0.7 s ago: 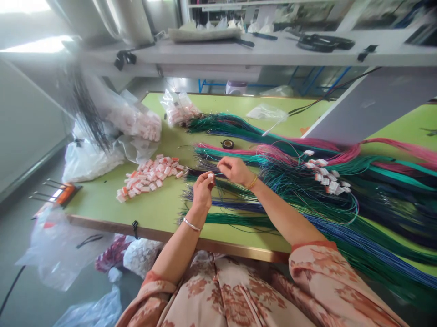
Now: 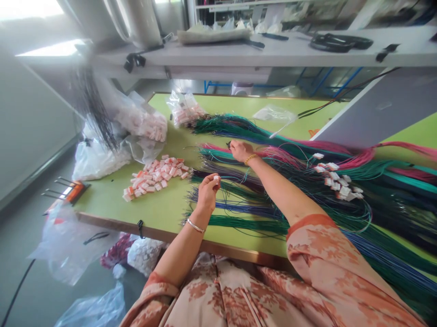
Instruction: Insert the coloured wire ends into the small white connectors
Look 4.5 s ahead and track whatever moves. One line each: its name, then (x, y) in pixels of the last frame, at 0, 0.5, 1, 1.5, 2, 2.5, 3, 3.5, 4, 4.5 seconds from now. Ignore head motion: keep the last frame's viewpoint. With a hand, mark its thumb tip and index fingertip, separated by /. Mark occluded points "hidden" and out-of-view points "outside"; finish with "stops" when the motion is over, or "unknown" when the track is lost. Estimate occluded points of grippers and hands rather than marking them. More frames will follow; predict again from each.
small white connector: (216, 178) (217, 179) (217, 179) (220, 177) (221, 177) (222, 177) (220, 179) (221, 178) (343, 143) (335, 154)
thin green wire: hidden (231, 138) (218, 159) (226, 175) (225, 176) (225, 176) (223, 178) (224, 177) hidden hidden
left hand: (220, 179)/(218, 175) (220, 179)/(218, 176) (220, 179)/(217, 175) (221, 178)/(218, 174) (223, 177)/(219, 173) (225, 178)/(220, 174) (223, 177)/(219, 175) (222, 176)/(219, 174) (212, 175)/(212, 169) (196, 177)/(198, 172)
right hand: (232, 148)/(231, 149) (231, 139)/(232, 140) (218, 161)/(218, 162) (226, 175)/(227, 178) (227, 174)/(228, 178) (225, 176)/(227, 180) (225, 179)/(224, 181) (224, 185)/(224, 176) (327, 153)/(337, 145) (329, 162)/(334, 159)

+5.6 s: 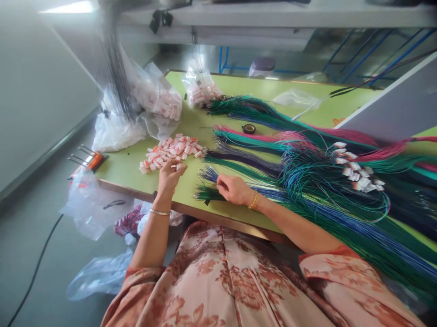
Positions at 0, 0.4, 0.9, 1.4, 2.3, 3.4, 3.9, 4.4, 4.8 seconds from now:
small white connector: (178, 166) (201, 175) (204, 181) (208, 178) (209, 179) (206, 184) (208, 178) (212, 177) (213, 177)
thin dark green wire: (218, 185) (208, 179) (214, 179) (215, 180) (214, 182) hidden hidden hidden hidden
thin blue wire: hidden hidden hidden hidden hidden (216, 170) (218, 166) (220, 179) (220, 180)
left hand: (186, 166)/(181, 164) (199, 174)/(199, 168) (202, 173)/(202, 177) (207, 178)/(206, 172) (212, 181)/(210, 174) (209, 184)/(207, 179) (209, 178)/(209, 174) (214, 179)/(212, 172) (214, 179)/(213, 173)
right hand: (219, 187)/(217, 187) (208, 184)/(210, 184) (214, 181)/(216, 183) (216, 183)/(218, 185) (215, 184)/(218, 188) (217, 168)/(217, 170) (218, 168)/(220, 170) (219, 181)/(222, 184) (219, 182)/(223, 185)

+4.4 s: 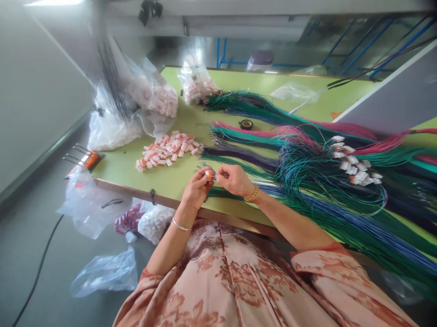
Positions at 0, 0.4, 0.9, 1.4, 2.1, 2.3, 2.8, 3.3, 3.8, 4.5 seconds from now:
thin dark green wire: hidden hidden hidden hidden hidden hidden hidden (210, 153) (209, 149) (218, 164)
right hand: (216, 178)/(219, 180) (216, 178)/(220, 182) (213, 179)/(216, 182) (213, 175)/(213, 179) (219, 164)/(219, 165) (216, 162)/(216, 164) (214, 160)/(213, 162) (212, 156)/(211, 158) (210, 151)/(209, 154) (218, 167)/(219, 168)

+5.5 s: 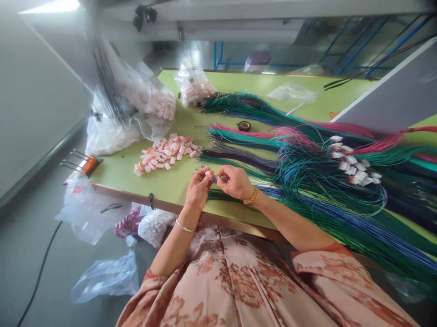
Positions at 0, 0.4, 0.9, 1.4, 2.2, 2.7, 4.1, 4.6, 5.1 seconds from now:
thin dark navy wire: hidden hidden hidden hidden hidden (224, 146) (219, 172) stops
left hand: (211, 175)/(208, 170) (213, 174)/(210, 171) (215, 172)/(211, 169) (210, 170)/(207, 168) (211, 172)/(208, 168) (211, 172)/(208, 169) (213, 171)/(210, 166) (216, 172)/(213, 168) (219, 171)/(215, 168)
right hand: (218, 178)/(219, 179) (217, 177)/(218, 181) (217, 176)/(220, 180) (222, 158)/(221, 160) (224, 152)/(224, 151) (225, 148)/(224, 148) (220, 173)/(223, 176) stops

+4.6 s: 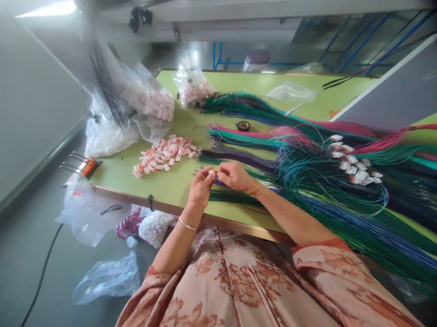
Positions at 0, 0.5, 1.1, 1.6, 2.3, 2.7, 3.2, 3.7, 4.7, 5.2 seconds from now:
thin teal wire: hidden hidden hidden (229, 140) (214, 145) (219, 164) (219, 167) (219, 167) hidden hidden
left hand: (215, 173)/(212, 169) (218, 172)/(214, 169) (218, 169)/(215, 166) (217, 169)/(215, 166) (215, 169)/(213, 165) (214, 168)/(211, 164) (215, 168)/(212, 164) (217, 168)/(214, 165) (221, 166)/(218, 164) (221, 167)/(218, 164)
right hand: (217, 175)/(221, 178) (217, 175)/(219, 179) (229, 145)/(228, 147) (230, 144)/(229, 145) (214, 150)/(215, 151) (220, 168)/(221, 168) (219, 171)/(222, 172) (219, 171)/(220, 173) (234, 140)/(234, 142) (233, 138)/(233, 140)

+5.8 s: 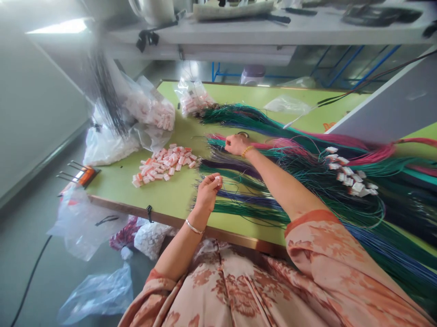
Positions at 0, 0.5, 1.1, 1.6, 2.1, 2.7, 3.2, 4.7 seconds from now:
thin pink wire: (227, 143) (213, 143) (223, 172) (222, 176) (222, 176) (222, 176) hidden hidden
right hand: (225, 146)/(225, 147) (214, 148)/(214, 149) (224, 178)/(225, 177) (226, 179)/(225, 179) (225, 179)/(225, 179) (223, 179)/(224, 182) (227, 157)/(226, 159) (225, 172)/(225, 172)

